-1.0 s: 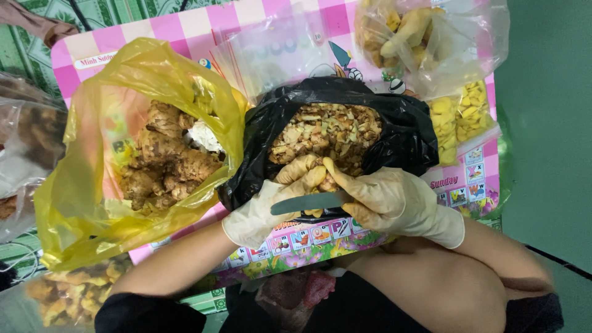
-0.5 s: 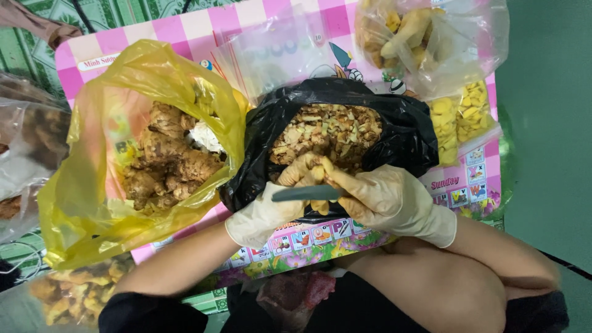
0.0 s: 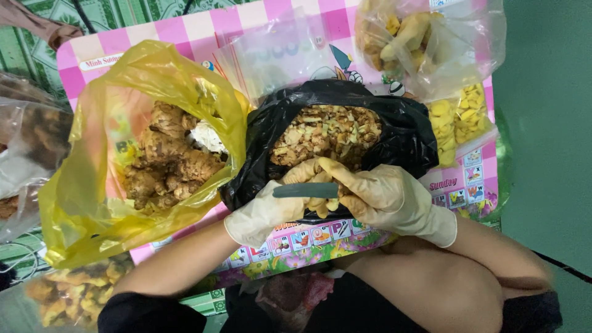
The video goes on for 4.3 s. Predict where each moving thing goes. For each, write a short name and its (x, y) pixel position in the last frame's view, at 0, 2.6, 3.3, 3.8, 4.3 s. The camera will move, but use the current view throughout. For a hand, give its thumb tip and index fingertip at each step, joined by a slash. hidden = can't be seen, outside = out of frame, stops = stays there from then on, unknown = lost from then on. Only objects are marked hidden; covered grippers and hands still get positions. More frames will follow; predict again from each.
small knife with grey blade: (316, 190) (320, 212) (343, 164) (322, 208) (340, 165)
piece of ginger root: (325, 179) (326, 193) stops
left hand: (327, 171)/(333, 178) (324, 197)/(333, 192) (332, 179)/(348, 185) (344, 177)/(354, 186) (317, 180)/(330, 197)
right hand: (345, 195)/(328, 163) (347, 212)/(326, 177) (364, 187)/(358, 153) (347, 213)/(327, 168) (353, 191)/(335, 160)

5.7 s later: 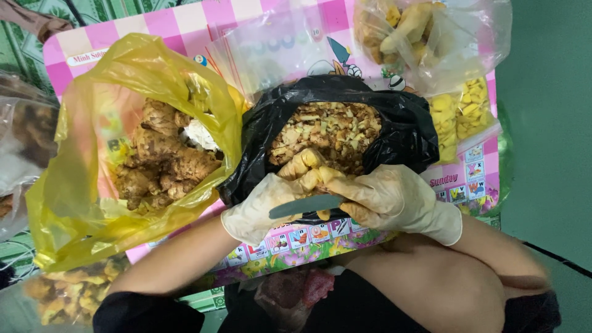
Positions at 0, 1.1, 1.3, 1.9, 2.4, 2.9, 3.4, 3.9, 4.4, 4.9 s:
small knife with grey blade: (314, 203) (315, 215) (315, 213) (313, 210) (310, 193) (313, 205) (313, 182) (343, 136) (333, 178) (321, 189)
piece of ginger root: (320, 186) (319, 191) (319, 191) (319, 190) (322, 181) (328, 188) (332, 189) (331, 172) (339, 166) (334, 172)
left hand: (321, 196)/(332, 193) (320, 180)/(332, 171) (320, 178)/(333, 170) (318, 176)/(328, 168) (317, 178)/(338, 159) (321, 174)/(351, 161) (313, 154)/(340, 143) (314, 156)/(341, 143) (323, 184)/(336, 151) (322, 182)/(323, 174)
right hand: (352, 205)/(332, 180) (352, 216)/(335, 185) (354, 215)/(336, 185) (350, 209)/(328, 182) (348, 198)/(327, 173) (343, 203)/(329, 173) (341, 193)/(331, 169) (365, 174)/(363, 134) (363, 192)/(353, 145) (357, 203)/(345, 160)

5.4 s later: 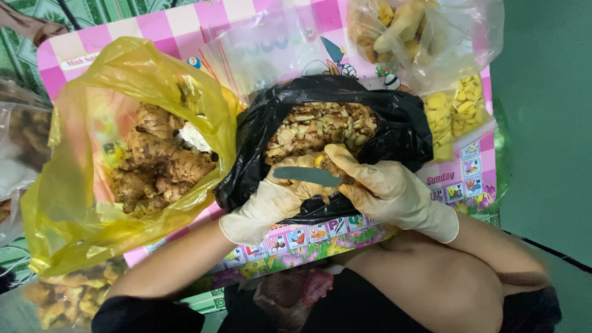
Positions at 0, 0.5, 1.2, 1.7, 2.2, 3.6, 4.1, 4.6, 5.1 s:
small knife with grey blade: (316, 176) (320, 153) (349, 149) (323, 165) (320, 174) (325, 196) (322, 201) (318, 187) (321, 154)
piece of ginger root: (330, 166) (328, 172) (326, 165) (326, 160) (321, 160) (329, 175) (327, 179) (327, 170) (328, 177)
left hand: (317, 181)/(309, 183) (330, 182)/(332, 172) (314, 169)/(327, 140) (321, 180)/(329, 151) (323, 182)/(330, 160) (317, 176)/(324, 163) (324, 186)/(330, 173) (320, 173)/(320, 162) (328, 180)/(336, 176)
right hand: (342, 188)/(335, 156) (347, 176)/(342, 151) (361, 178)/(350, 132) (356, 192)/(342, 155) (353, 192)/(337, 160) (363, 206)/(341, 160) (360, 213)/(340, 164) (349, 197)/(338, 152) (346, 177)/(335, 143)

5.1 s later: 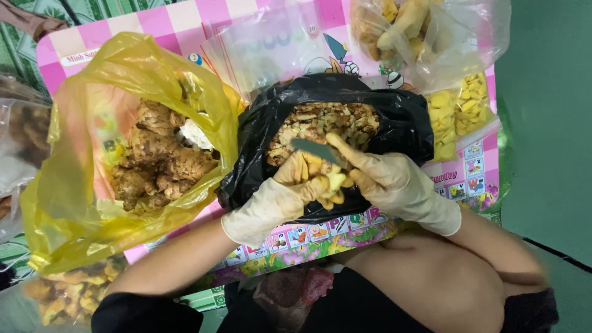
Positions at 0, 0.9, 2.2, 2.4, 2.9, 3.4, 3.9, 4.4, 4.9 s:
small knife with grey blade: (324, 152) (324, 186) (328, 157) (331, 152) (335, 152) (335, 153) (321, 186) (319, 190) (319, 213)
piece of ginger root: (330, 175) (329, 170) (330, 174) (331, 171) (327, 173) (318, 173) (325, 177) (323, 178) (316, 188)
left hand: (330, 178)/(339, 175) (320, 184)/(313, 165) (324, 175)/(332, 167) (319, 171)/(330, 162) (310, 161)/(329, 159) (290, 154)/(318, 153) (297, 172)/(323, 167) (309, 169)/(324, 187) (325, 193)/(326, 193)
right hand: (349, 175)/(337, 141) (358, 203)/(345, 153) (357, 177)/(346, 155) (362, 179)/(349, 142) (364, 182)/(341, 151) (359, 177)/(344, 137) (358, 204)/(338, 159) (358, 203)/(339, 165) (362, 214)/(335, 189)

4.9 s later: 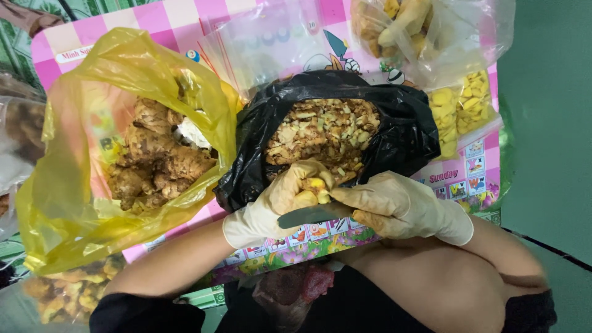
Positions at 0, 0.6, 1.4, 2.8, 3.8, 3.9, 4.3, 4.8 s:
small knife with grey blade: (319, 213) (319, 206) (327, 160) (343, 147) (321, 188) (321, 189) (315, 193) (312, 183)
piece of ginger root: (316, 188) (316, 190) (330, 181) (334, 180) (326, 170) (325, 171) (323, 174) (320, 170)
left hand: (325, 192)/(327, 192) (311, 206)/(323, 184) (322, 188)/(330, 193) (337, 203)/(347, 188) (317, 178)/(337, 145) (322, 188)/(340, 141) (315, 192)/(331, 152) (312, 165)/(333, 146)
right hand: (363, 214)/(336, 189) (354, 210)/(331, 189) (352, 184)/(336, 145) (360, 181)/(351, 152) (360, 204)/(340, 164) (360, 203)/(339, 166) (354, 204)/(331, 166) (349, 195)/(332, 160)

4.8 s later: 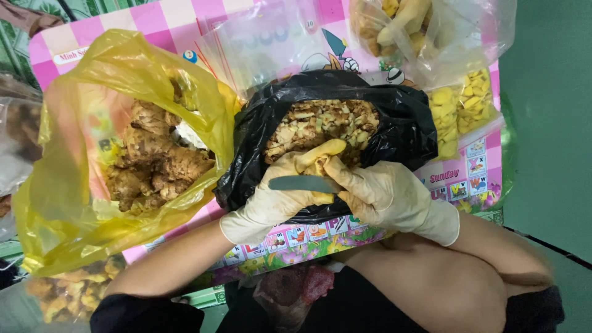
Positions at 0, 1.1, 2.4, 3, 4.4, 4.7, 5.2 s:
small knife with grey blade: (311, 183) (315, 169) (321, 191) (323, 197) (339, 163) (316, 194) (314, 182)
piece of ginger root: (319, 169) (318, 177) (319, 179) (320, 185) (316, 176) (320, 175) (325, 171)
left hand: (311, 165)/(332, 146) (334, 200)/(335, 168) (326, 195)/(346, 166) (331, 208)/(342, 178) (329, 191)/(318, 152) (320, 198)/(318, 158) (331, 196)/(332, 172)
right hand: (349, 195)/(331, 160) (354, 192)/(332, 164) (354, 201)/(337, 172) (359, 203)/(340, 180) (358, 189)/(347, 136) (352, 205)/(333, 159) (351, 197)/(333, 153)

